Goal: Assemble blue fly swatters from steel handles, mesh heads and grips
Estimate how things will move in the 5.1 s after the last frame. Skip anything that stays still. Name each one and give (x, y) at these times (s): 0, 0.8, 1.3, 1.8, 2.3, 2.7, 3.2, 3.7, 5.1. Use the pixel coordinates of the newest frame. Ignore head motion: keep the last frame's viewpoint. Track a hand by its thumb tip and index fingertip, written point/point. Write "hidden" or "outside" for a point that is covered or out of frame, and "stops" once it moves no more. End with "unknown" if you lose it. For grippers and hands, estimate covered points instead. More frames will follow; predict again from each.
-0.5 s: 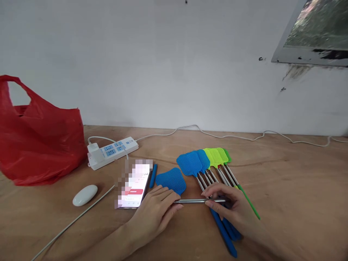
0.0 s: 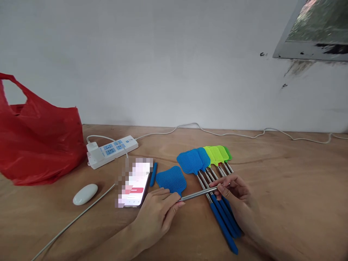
telescopic steel handle: (198, 194) (200, 189) (200, 194) (201, 193) (207, 191) (195, 203) (199, 200) (208, 201) (205, 184)
left hand: (182, 200)/(174, 214) (181, 197)/(178, 200) (180, 199)/(175, 213) (181, 201)/(176, 215) (179, 201)/(176, 213) (187, 208)/(185, 213) (184, 205)/(181, 216) (185, 207)/(181, 219) (174, 196)/(172, 208)
right hand: (217, 185)/(222, 190) (222, 180)/(222, 184) (221, 183)/(224, 188) (231, 178)/(236, 183) (230, 175)/(220, 172) (207, 199)/(202, 201) (227, 186)/(221, 190) (205, 206)/(200, 199) (230, 175)/(223, 176)

